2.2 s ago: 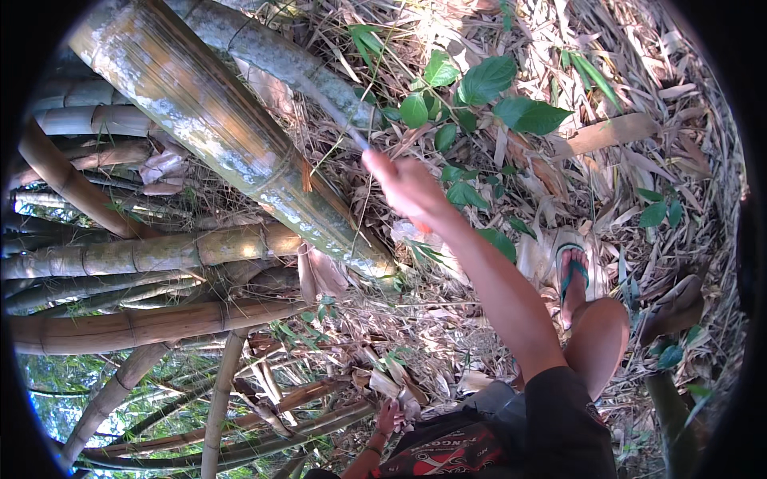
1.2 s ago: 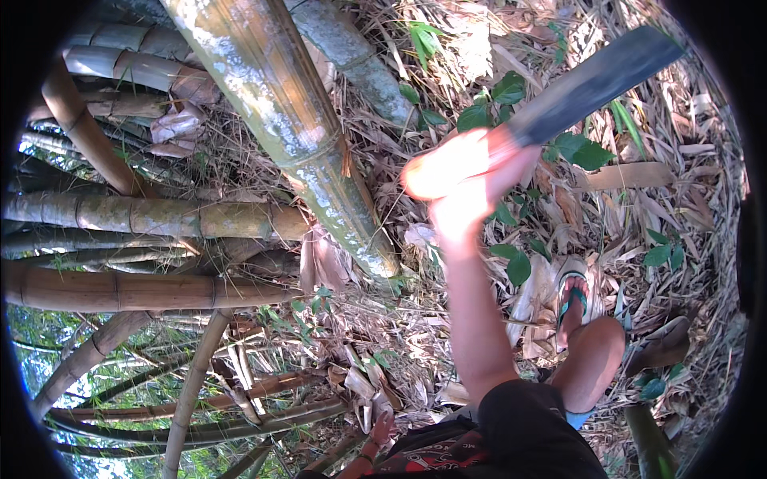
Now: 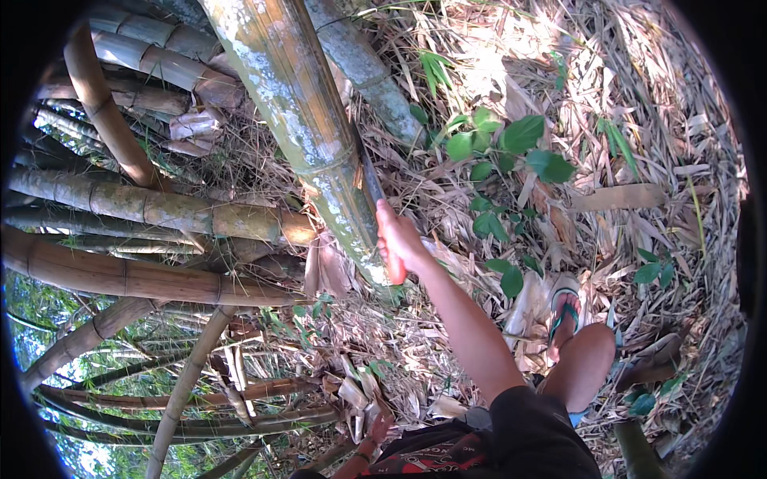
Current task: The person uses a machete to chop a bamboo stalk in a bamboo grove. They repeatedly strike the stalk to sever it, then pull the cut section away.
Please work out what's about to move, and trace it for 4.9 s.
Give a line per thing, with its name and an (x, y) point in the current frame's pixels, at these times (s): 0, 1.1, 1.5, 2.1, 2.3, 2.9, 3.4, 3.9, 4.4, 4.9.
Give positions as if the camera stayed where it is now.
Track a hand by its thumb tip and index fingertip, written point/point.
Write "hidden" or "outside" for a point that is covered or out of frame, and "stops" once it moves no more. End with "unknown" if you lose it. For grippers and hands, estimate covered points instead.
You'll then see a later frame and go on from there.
machete with orange handle: (373, 187) (398, 162) (603, 117) (450, 123) (592, 111) (433, 150) (355, 204) (602, 100) (381, 195) (345, 210)
left hand: (386, 421)/(383, 413) (378, 419)/(374, 411) (377, 433)/(373, 428) (383, 410)/(374, 405) (385, 429)/(376, 426) (387, 409)/(376, 403) (387, 435)/(380, 422) (389, 439)/(386, 431) (384, 422)/(385, 413) (394, 433)/(386, 422)
right hand: (377, 206)/(379, 235) (406, 178)/(424, 208) (577, 143)/(529, 142) (462, 150)/(452, 174) (565, 146)/(523, 137) (441, 167)/(440, 193) (366, 224)/(350, 251) (595, 150)/(535, 150) (396, 207)/(406, 237) (380, 218)/(358, 228)

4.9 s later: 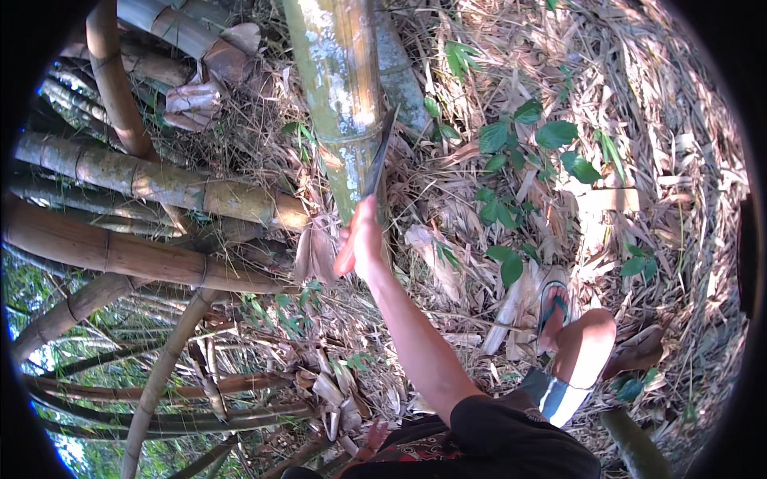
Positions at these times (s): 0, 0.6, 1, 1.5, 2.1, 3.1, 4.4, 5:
machete with orange handle: (372, 183) (608, 68) (380, 185) (528, 173) (494, 107) (544, 114) (377, 199) (388, 187)
left hand: (388, 423)/(379, 412) (386, 421)/(380, 412) (380, 416)/(373, 405) (386, 424)/(384, 418) (381, 415)/(374, 405) (365, 416)/(371, 411) (366, 419)/(361, 411) (371, 419)/(361, 410)
right hand: (407, 191)/(380, 202) (578, 127)/(509, 131) (389, 200)/(381, 231) (489, 186)/(444, 180) (506, 133)/(501, 165) (543, 148)/(516, 160) (384, 213)/(376, 245) (412, 201)/(385, 224)

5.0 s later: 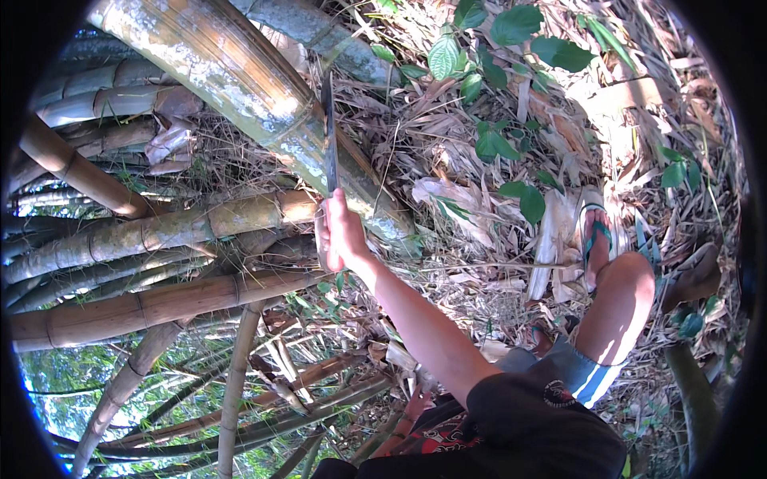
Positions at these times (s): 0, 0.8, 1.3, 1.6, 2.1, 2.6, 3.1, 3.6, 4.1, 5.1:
machete with orange handle: (332, 170) (343, 172) (402, 22) (342, 153) (431, 48) (339, 150) (539, 9) (373, 35) (346, 163) (350, 150)
left hand: (427, 390)/(418, 381) (432, 388)/(424, 377) (427, 380)/(418, 371) (432, 387)/(423, 376) (418, 381)/(408, 371) (428, 379)/(419, 370) (432, 384)/(427, 374) (433, 365)/(424, 357) (440, 375)/(435, 370) (472, 376)/(462, 372)
right hand: (363, 175)/(347, 208) (357, 181)/(350, 210) (432, 53)/(422, 109) (390, 157)/(365, 175) (448, 77)/(423, 114) (354, 158)/(361, 195) (528, 49)/(461, 56) (393, 52)/(396, 86) (361, 177)/(360, 212) (365, 148)/(373, 173)

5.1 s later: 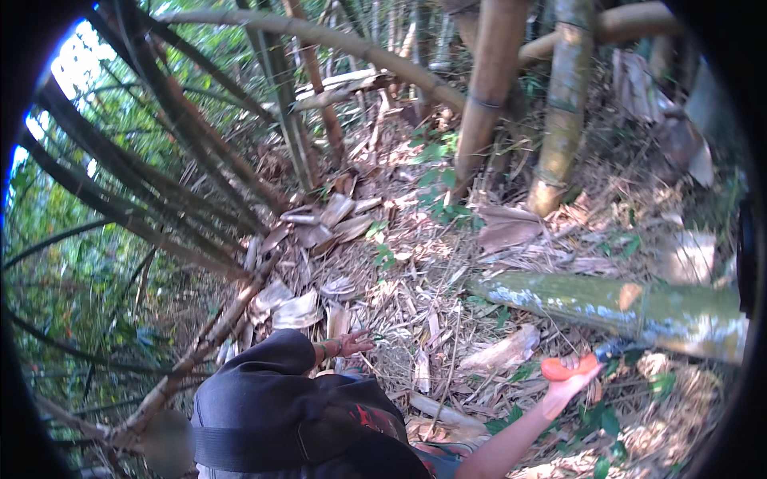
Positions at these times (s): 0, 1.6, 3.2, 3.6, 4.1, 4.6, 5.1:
machete with orange handle: (609, 351) (591, 378) (632, 306) hidden (660, 270) (622, 319) hidden
left hand: (372, 348)/(369, 329) (357, 342)/(352, 345) (364, 363)/(358, 365) (366, 365)/(364, 365) (362, 362)/(359, 361) (372, 354)/(373, 359) (353, 357)/(348, 356)
right hand: (604, 363)/(587, 357) (583, 396)/(557, 392) (636, 321)/(615, 342) (712, 264)/(694, 282) (656, 293)/(642, 324) (611, 317)/(600, 339) unknown

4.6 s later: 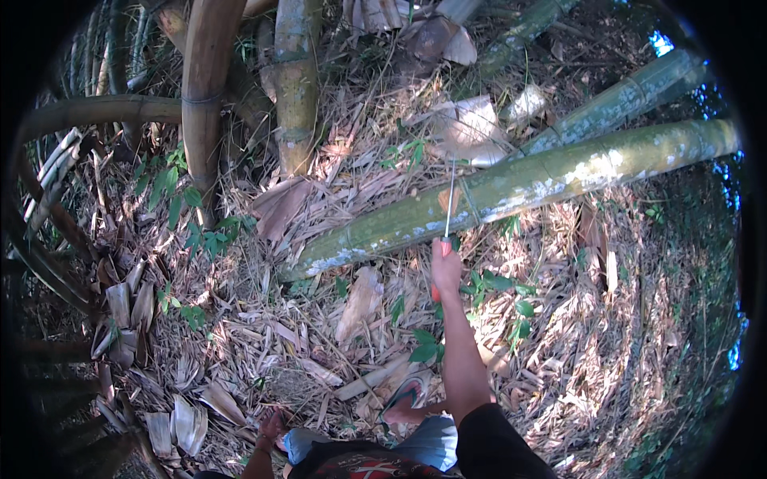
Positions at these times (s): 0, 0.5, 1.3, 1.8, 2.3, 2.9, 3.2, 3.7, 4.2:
machete with orange handle: (447, 225) (646, 157) (642, 162) (484, 193) (453, 223) (550, 174) (456, 209) (495, 199) (602, 139)
left hand: (276, 412)/(278, 412) (269, 429)/(263, 431) (279, 427)/(270, 413) (278, 426)/(275, 429) (281, 419)/(280, 415) (274, 423)/(274, 427) (280, 421)/(280, 426) (283, 422)/(281, 421) (276, 429)/(272, 425)
right hand: (438, 232)/(439, 250) (618, 192)/(568, 180) (607, 192)/(559, 182) (492, 210)/(475, 237) (458, 239)/(447, 264) (522, 204)/(499, 218) (463, 222)/(457, 249) (482, 216)/(476, 231) (586, 178)/(555, 193)

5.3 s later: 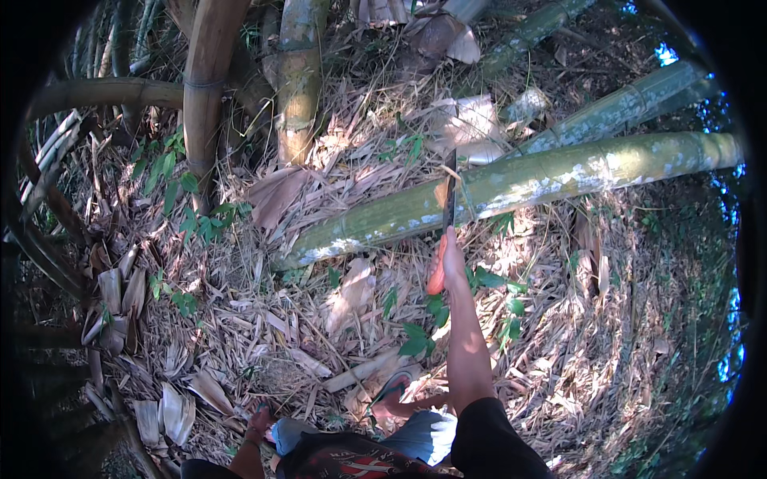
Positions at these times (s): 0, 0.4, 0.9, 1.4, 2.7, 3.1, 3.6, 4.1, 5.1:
machete with orange handle: (449, 216) (569, 141) (450, 225) (414, 223) (382, 195) (422, 222) (394, 252) (393, 261) (433, 269)
left hand: (275, 411)/(270, 400) (273, 416)/(267, 411) (277, 403)/(284, 409) (271, 405)/(270, 403) (267, 405)/(271, 407) (268, 403)/(274, 407) (263, 402)/(273, 413) (261, 406)/(265, 405) (239, 392)/(239, 394)
right hand: (463, 228)/(453, 251) (554, 168)/(535, 189) (448, 242)/(463, 257) (435, 250)/(458, 253) (401, 234)/(427, 236) (421, 248)/(446, 254) (418, 285)/(443, 281) (426, 276)/(449, 276) (423, 297)/(420, 302)

